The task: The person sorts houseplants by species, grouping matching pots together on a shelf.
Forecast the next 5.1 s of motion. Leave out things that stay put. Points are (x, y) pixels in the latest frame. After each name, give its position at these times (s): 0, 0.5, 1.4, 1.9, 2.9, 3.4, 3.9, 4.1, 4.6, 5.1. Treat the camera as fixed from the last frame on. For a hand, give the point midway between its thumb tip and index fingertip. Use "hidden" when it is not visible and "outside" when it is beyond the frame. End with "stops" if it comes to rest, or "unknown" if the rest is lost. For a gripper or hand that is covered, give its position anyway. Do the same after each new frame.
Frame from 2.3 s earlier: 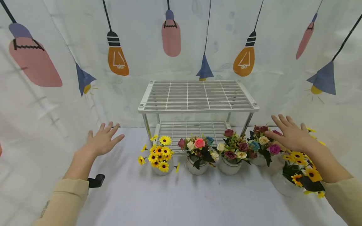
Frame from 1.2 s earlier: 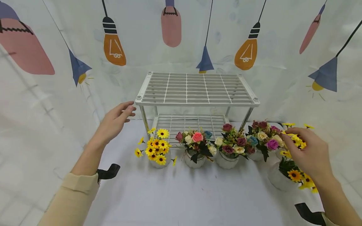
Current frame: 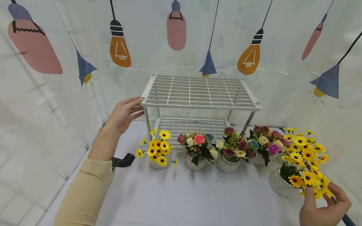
yellow sunflowers in white faceted pot: (295, 175) (295, 175) (297, 175) (296, 173) (300, 156) (297, 126) (270, 92) (257, 86) (225, 76) (193, 68)
right hand: (322, 188) (304, 197) (291, 181) (291, 176) (292, 155) (285, 127) (257, 98) (245, 90) (214, 80) (182, 73)

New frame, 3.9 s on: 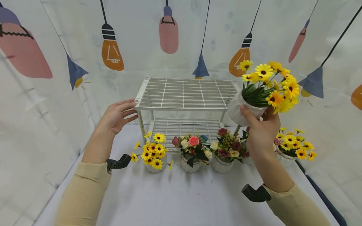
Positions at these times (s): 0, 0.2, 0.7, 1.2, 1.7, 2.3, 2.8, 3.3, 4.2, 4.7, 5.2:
yellow sunflowers in white faceted pot: (260, 93) (248, 87) (218, 78) (186, 71) (170, 70) (163, 70) stops
right hand: (249, 99) (237, 91) (207, 82) (175, 75) (160, 75) (154, 74) (157, 80) (176, 92) (235, 127) (266, 148) (272, 163)

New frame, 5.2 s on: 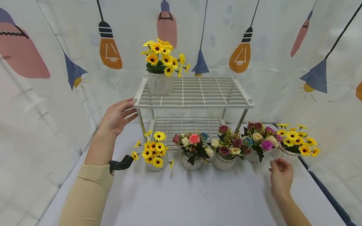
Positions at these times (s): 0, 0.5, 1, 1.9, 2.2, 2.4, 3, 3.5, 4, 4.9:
purple and cream roses in white pot: (259, 142) (259, 142) (259, 143) (262, 145) (270, 144) (275, 143) (287, 129) (286, 110) (266, 79) (208, 64)
right hand: (273, 160) (262, 159) (256, 154) (258, 153) (262, 152) (266, 150) (277, 138) (274, 121) (251, 94) (202, 76)

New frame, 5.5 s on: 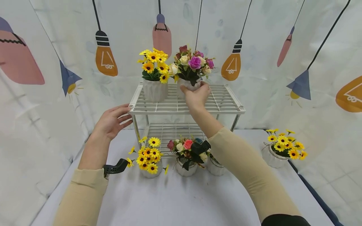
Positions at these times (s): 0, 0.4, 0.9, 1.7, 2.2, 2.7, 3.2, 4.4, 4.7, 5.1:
right hand: (185, 82) (184, 83) (191, 84) (226, 102) (254, 123) (267, 141) (278, 152) (278, 154) (277, 155) (279, 152)

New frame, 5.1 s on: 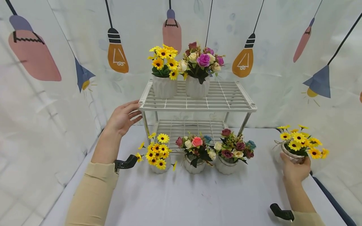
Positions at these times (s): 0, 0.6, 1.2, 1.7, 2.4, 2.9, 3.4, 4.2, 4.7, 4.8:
yellow sunflowers in white pot with twine: (296, 145) (295, 132) (300, 113) (291, 92) (261, 76) (246, 71) (237, 70) (233, 73) stops
right hand: (292, 152) (289, 140) (295, 120) (285, 101) (256, 83) (241, 78) (231, 77) (233, 78) (243, 94) (245, 101)

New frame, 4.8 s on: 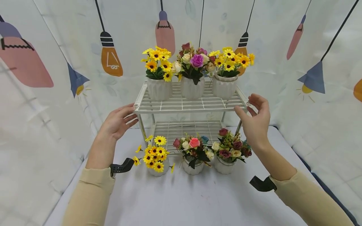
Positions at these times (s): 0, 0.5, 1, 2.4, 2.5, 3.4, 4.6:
burgundy, cream and teal roses in white pot: (227, 151) (227, 151) (227, 151) (228, 151) (229, 151) (228, 138) (222, 130)
right hand: (240, 100) (253, 136) (247, 160) (224, 159) (224, 160) (220, 147) (216, 137)

